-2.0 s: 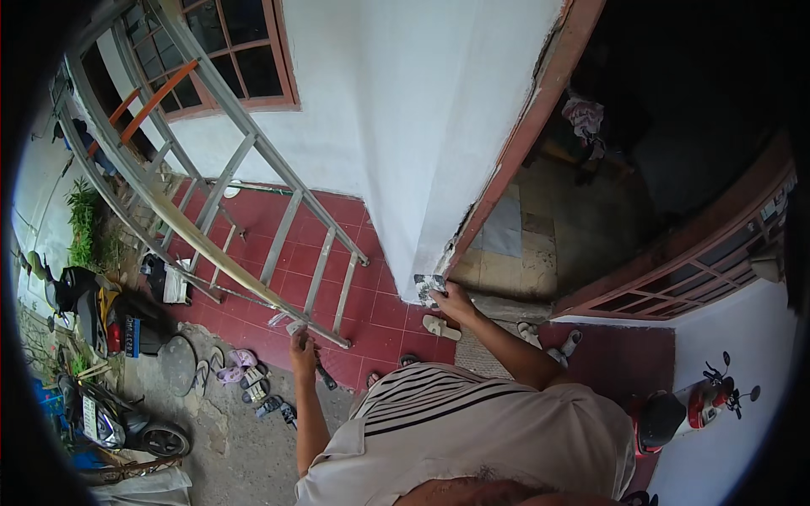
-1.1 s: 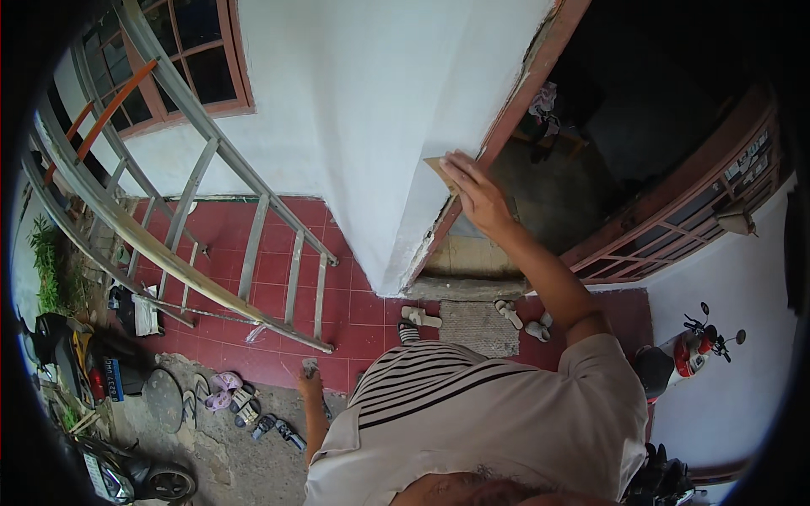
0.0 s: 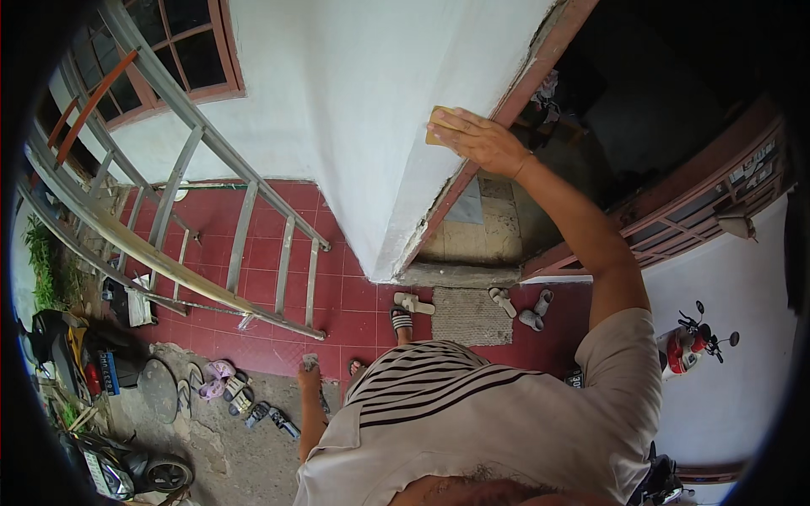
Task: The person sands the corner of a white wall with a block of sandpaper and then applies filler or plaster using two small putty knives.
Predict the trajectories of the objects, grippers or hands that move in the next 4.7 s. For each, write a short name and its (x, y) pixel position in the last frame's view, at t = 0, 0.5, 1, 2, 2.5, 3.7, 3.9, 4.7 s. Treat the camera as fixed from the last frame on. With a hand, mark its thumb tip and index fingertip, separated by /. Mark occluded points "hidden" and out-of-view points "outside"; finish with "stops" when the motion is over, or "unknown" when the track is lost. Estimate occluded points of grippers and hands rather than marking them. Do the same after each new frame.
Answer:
sandpaper sheet with yellow back and dusty black face: (445, 126) (451, 103) (450, 91) (476, 97) (502, 73) (444, 146) (440, 147) (457, 108)
putty knife with black handle: (314, 377) (314, 387) (314, 388) (311, 389) (303, 387) (307, 278) (323, 245) (292, 237)
left hand: (316, 361)/(309, 357) (315, 370)/(310, 367) (316, 373)/(310, 370) (314, 372)/(310, 370) (310, 375)/(303, 369) (317, 270)/(313, 269) (335, 233)/(331, 232) (304, 232)/(304, 230)
right hand: (461, 137)/(434, 122) (465, 122)/(443, 104) (466, 112)/(439, 95) (486, 110)/(469, 89) (504, 85)/(501, 55) (422, 154)/(448, 138) (406, 154)/(440, 137) (423, 109)/(448, 90)

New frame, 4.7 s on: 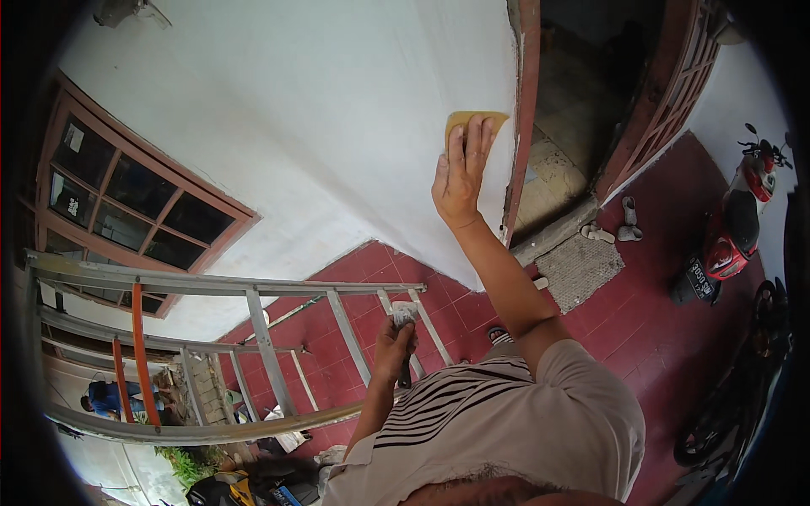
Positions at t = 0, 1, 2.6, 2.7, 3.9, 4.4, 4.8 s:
sandpaper sheet with yellow back and dusty black face: (473, 130) (501, 162) (466, 117) (475, 129) (490, 165) (494, 175) (485, 178)
putty knife with black handle: (404, 331) (390, 344) (384, 354) stops
left hand: (412, 320)/(410, 318) (397, 333)/(396, 333) (390, 343)/(390, 343) stops
right hand: (442, 151)/(454, 121) (475, 173)/(491, 149) (434, 131)/(452, 98) (447, 146)/(464, 116) (466, 176)/(479, 157) (471, 185)/(487, 162) (471, 193)/(471, 165)

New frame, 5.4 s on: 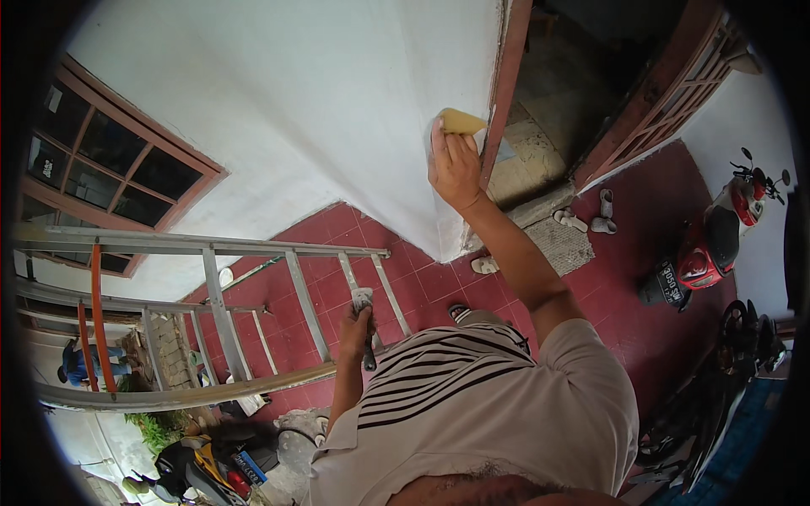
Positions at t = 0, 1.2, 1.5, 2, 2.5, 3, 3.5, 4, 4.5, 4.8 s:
sandpaper sheet with yellow back and dusty black face: (459, 124) (442, 124) (452, 83) (492, 73) (467, 55) outside (432, 148) (411, 17) (429, 101) (435, 154)
putty knife with black handle: (364, 316) (369, 325) (363, 335) (372, 386) (420, 435) (447, 417) (511, 423) (518, 408) (523, 412) (522, 406)
left hand: (367, 303)/(366, 303) (371, 311)/(369, 312) (365, 322)/(363, 323) (370, 371)/(367, 373) (418, 426)/(414, 429) (441, 415)/(442, 416) (501, 417)/(502, 418) (506, 404)/(509, 405) (512, 407)/(514, 408) (513, 402)/(515, 403)
right hand: (434, 142)/(435, 111) (421, 138)/(424, 132) (426, 103)/(431, 94) (458, 90)/(470, 87) (443, 80)/(452, 74) (424, 25)/(422, 13) (432, 164)/(427, 163) (391, 62)/(388, 53) (425, 134)/(421, 129) (435, 172)/(434, 170)

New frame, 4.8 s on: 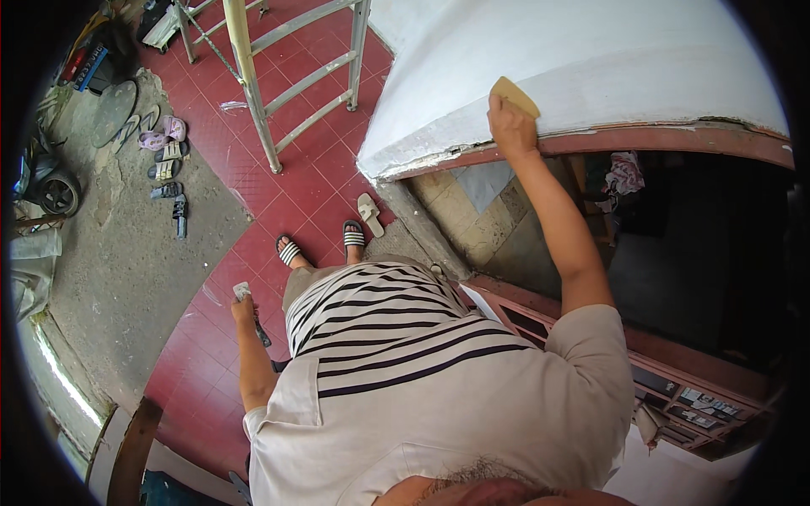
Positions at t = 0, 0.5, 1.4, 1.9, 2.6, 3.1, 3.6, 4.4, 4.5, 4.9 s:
sandpaper sheet with yellow back and dusty black face: (514, 99) (621, 72) (564, 79) (586, 92) (574, 91) (681, 53) (491, 80) (409, 130) (403, 133) (399, 138)
putty knife with black handle: (247, 304) (245, 304) (246, 287) (244, 294) (243, 286) (244, 286) (239, 290) (305, 171) (320, 165) (346, 158)
left hand: (247, 291)/(247, 294) (246, 288)/(245, 291) (247, 271)/(247, 274) (245, 276)/(244, 279) (246, 268)/(245, 268) (247, 271)/(245, 273) (241, 275)/(241, 277) (323, 137)/(325, 142) (344, 125)/(350, 132) (380, 133)/(373, 136)
right hand: (496, 102)/(498, 100) (592, 61)/(598, 60) (542, 78)/(546, 72) (564, 95)/(571, 90) (561, 94)/(563, 86) (649, 39)/(661, 40) (486, 89)/(488, 87) (442, 117)/(435, 117) (433, 120)/(427, 120) (419, 120)/(415, 119)

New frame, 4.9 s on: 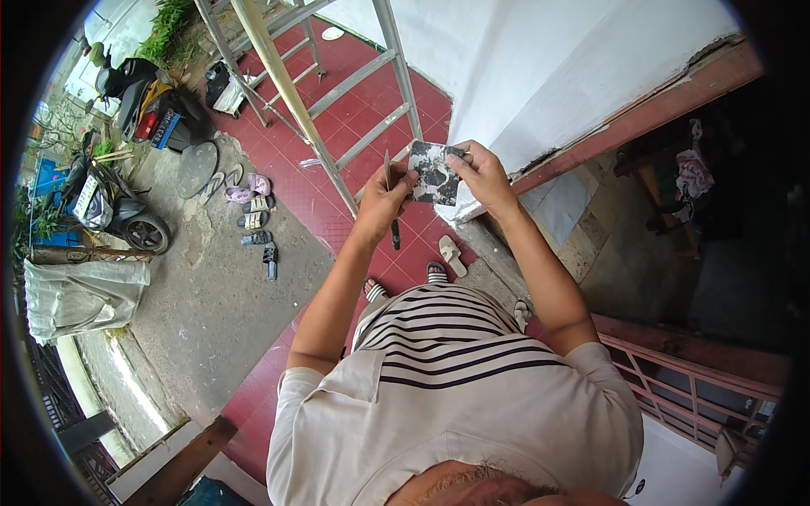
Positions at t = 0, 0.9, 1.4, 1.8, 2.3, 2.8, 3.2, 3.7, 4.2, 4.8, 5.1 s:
sandpaper sheet with yellow back and dusty black face: (435, 173) (433, 189) (405, 166) (409, 167) (410, 164) (417, 166) (416, 167) (413, 173) (409, 172) (415, 175) (418, 178)
putty knife with black handle: (391, 196) (383, 189) (377, 195) (371, 193) (368, 196) (382, 202) (382, 202) (384, 205) (387, 202) (396, 202) (395, 201)
left hand: (415, 171)/(413, 175) (407, 161)/(403, 167) (380, 154)/(380, 160) (385, 157)/(383, 162) (387, 157)/(383, 158) (393, 154)/(403, 167) (390, 154)/(401, 169) (400, 161)/(407, 171) (408, 168)/(409, 175) (405, 163)/(408, 173) (406, 164)/(407, 168)
right hand: (450, 154)/(448, 155) (437, 168)/(427, 160) (425, 163)/(419, 160) (436, 153)/(430, 155) (433, 155)/(426, 155) (429, 161)/(425, 166) (426, 161)/(424, 161) (419, 166)/(416, 165) (419, 167)/(424, 164) (426, 167)/(431, 166) (429, 167)/(431, 169)

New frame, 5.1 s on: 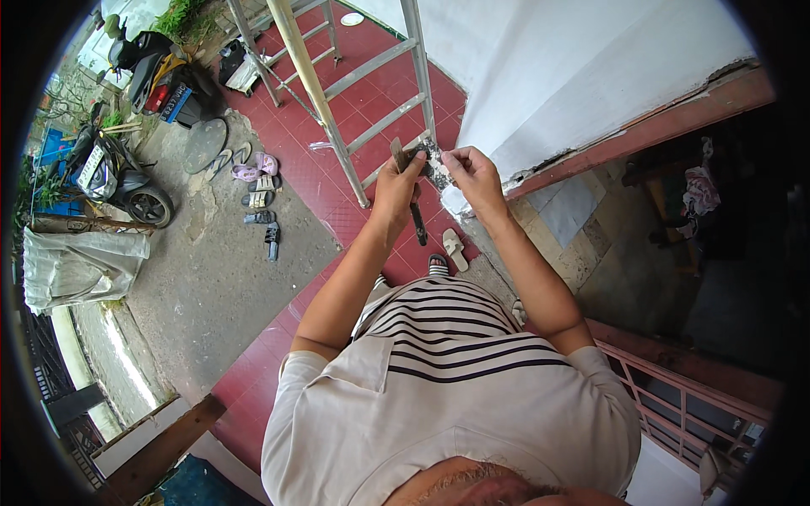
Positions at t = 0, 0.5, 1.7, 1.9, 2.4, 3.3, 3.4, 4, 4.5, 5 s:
sandpaper sheet with yellow back and dusty black face: (433, 164) (440, 159) (458, 164) (470, 168) (506, 162) (615, 89) (596, 107) (582, 119) (580, 118) (571, 119)
putty knife with black handle: (408, 186) (410, 189) (426, 191) (439, 192) (433, 185) (335, 163) (333, 163) (328, 165) (322, 163) (291, 198)
left hand: (422, 150)/(422, 154) (431, 156)/(429, 159) (446, 153)/(441, 162) (460, 157)/(455, 165) (457, 157)/(455, 163) (352, 139)/(352, 145) (350, 139)/(350, 144) (343, 136)/(344, 143) (335, 136)/(337, 141) (311, 173)/(313, 181)
right hand: (444, 155)/(446, 157) (453, 163)/(451, 167) (475, 164)/(456, 176) (471, 168)/(460, 177) (512, 160)/(496, 167) (625, 90)/(605, 88) (606, 106)/(586, 103) (596, 114)/(568, 111) (593, 114)/(565, 111) (583, 113)/(559, 108)

